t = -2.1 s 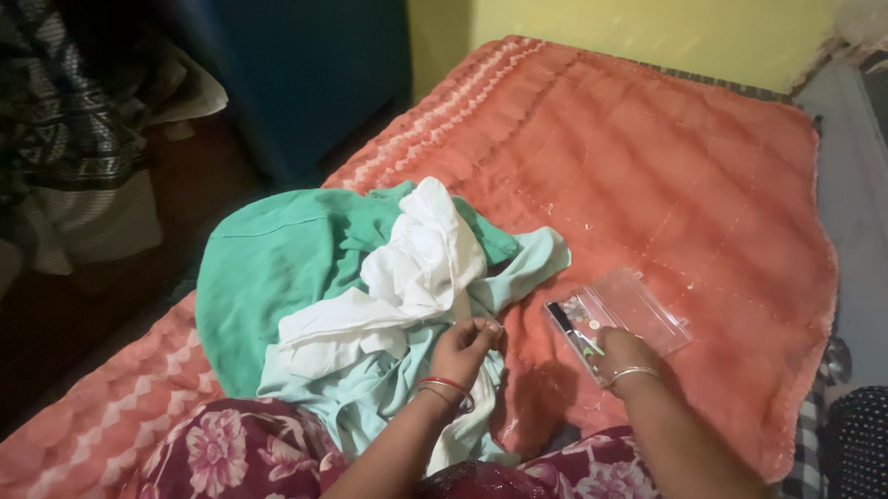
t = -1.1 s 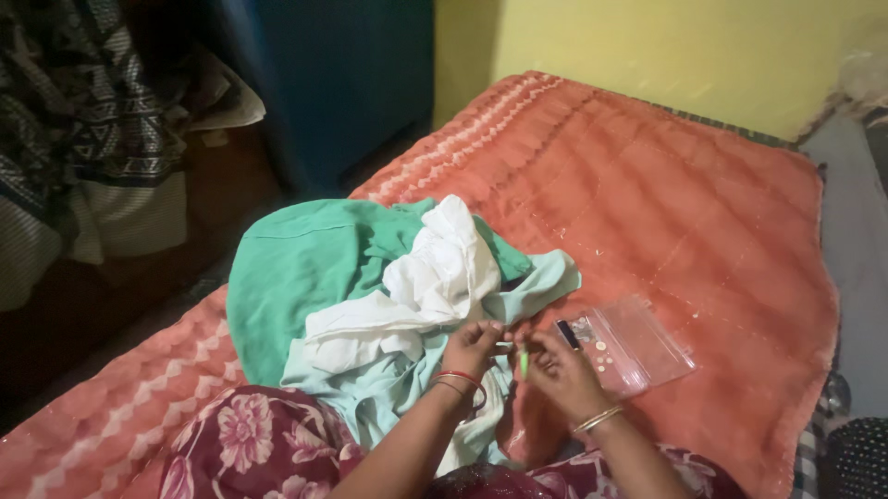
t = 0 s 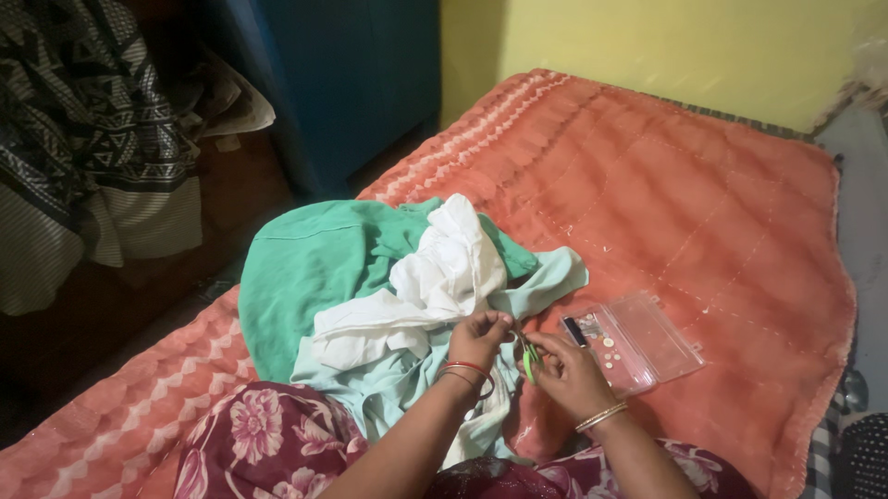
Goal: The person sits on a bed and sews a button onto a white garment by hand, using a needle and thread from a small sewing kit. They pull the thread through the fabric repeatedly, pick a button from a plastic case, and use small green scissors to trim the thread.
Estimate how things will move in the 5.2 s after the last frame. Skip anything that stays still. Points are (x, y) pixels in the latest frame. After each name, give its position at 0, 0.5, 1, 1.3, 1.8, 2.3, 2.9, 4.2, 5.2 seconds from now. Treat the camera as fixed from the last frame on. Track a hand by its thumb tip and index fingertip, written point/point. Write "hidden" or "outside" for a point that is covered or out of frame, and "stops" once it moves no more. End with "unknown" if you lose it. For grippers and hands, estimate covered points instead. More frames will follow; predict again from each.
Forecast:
small green-handled scissors: (527, 353) (528, 354) (528, 356) (531, 354) (533, 353) (609, 364) (611, 372) stops
sewing needle with white thread: hidden hidden hidden hidden hidden hidden (513, 360) hidden (474, 325)
left hand: (508, 318)/(512, 322) (507, 315)/(513, 321) (511, 318)/(514, 321) (512, 317)/(515, 321) (510, 314)/(517, 323) (500, 337)/(497, 344) (511, 352)/(511, 361) (403, 308)/(413, 314) (463, 318)/(472, 325)
right hand: (527, 367)/(527, 336) (528, 362)/(526, 336) (529, 366)/(528, 335) (533, 365)/(531, 339) (531, 367)/(535, 337) (610, 378)/(613, 368) (519, 360)/(514, 351) (636, 344)/(636, 348) (483, 332)/(484, 326)

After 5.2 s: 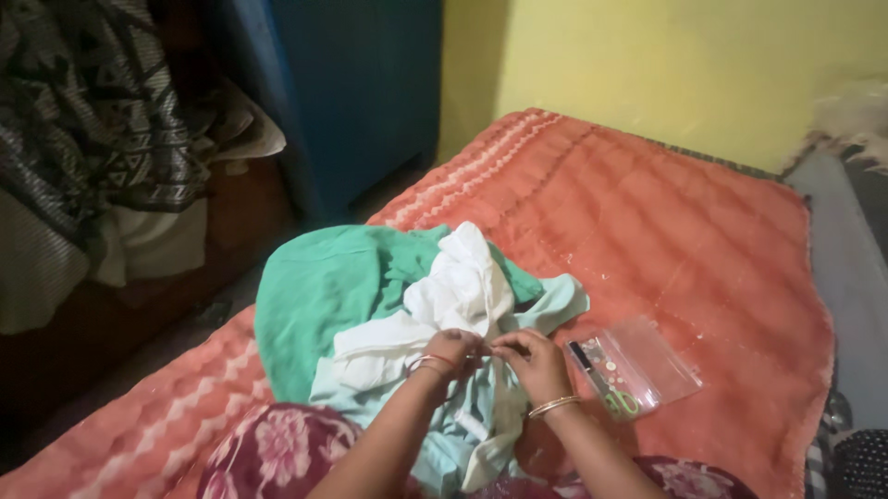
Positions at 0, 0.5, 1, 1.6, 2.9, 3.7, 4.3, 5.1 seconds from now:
white garment: (438, 313) (450, 290) (441, 272) (444, 267) (443, 272) (445, 275) (438, 282) (429, 291)
sewing needle with white thread: (490, 345) hidden hidden hidden (479, 322) (481, 323) (482, 312) (634, 245)
left hand: (475, 339)/(484, 347) (457, 335)/(460, 326) (456, 310)/(455, 314) (458, 316)/(452, 304) (466, 311)/(464, 314) (469, 314)/(471, 316) (469, 319)/(472, 317) (452, 319)/(451, 324)
right hand: (499, 352)/(499, 347) (498, 326)/(500, 317) (481, 320)/(481, 300) (490, 308)/(486, 298) (484, 330)/(482, 325) (485, 329)/(483, 325) (490, 311)/(489, 308) (661, 231)/(667, 238)

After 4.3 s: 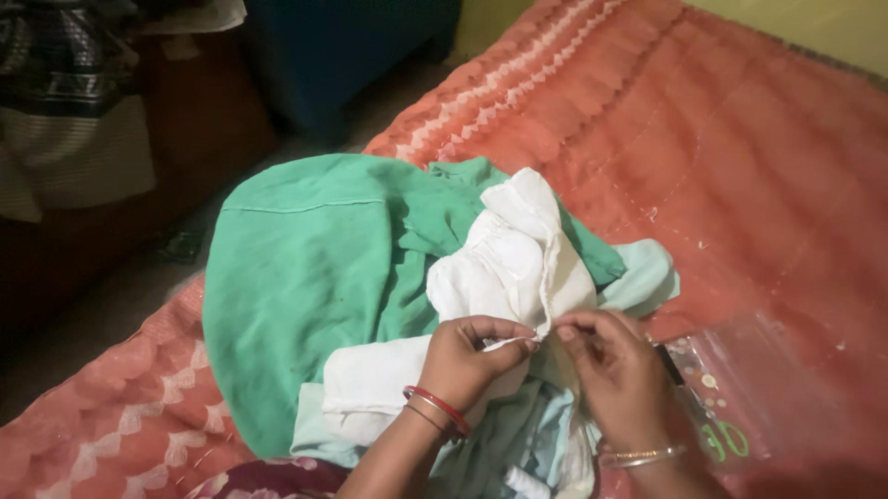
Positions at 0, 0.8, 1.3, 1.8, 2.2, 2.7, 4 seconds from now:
sewing needle with white thread: (548, 333) (867, 263) (769, 280) (674, 297) (600, 310) (498, 367) (503, 360)
left hand: (528, 346)/(530, 338) (499, 339)/(494, 339) (488, 331)/(480, 331) (485, 334)/(476, 334) (482, 340)/(475, 340) (481, 355)/(488, 353) (491, 358)/(489, 355)
right hand: (562, 336)/(558, 326) outside unknown

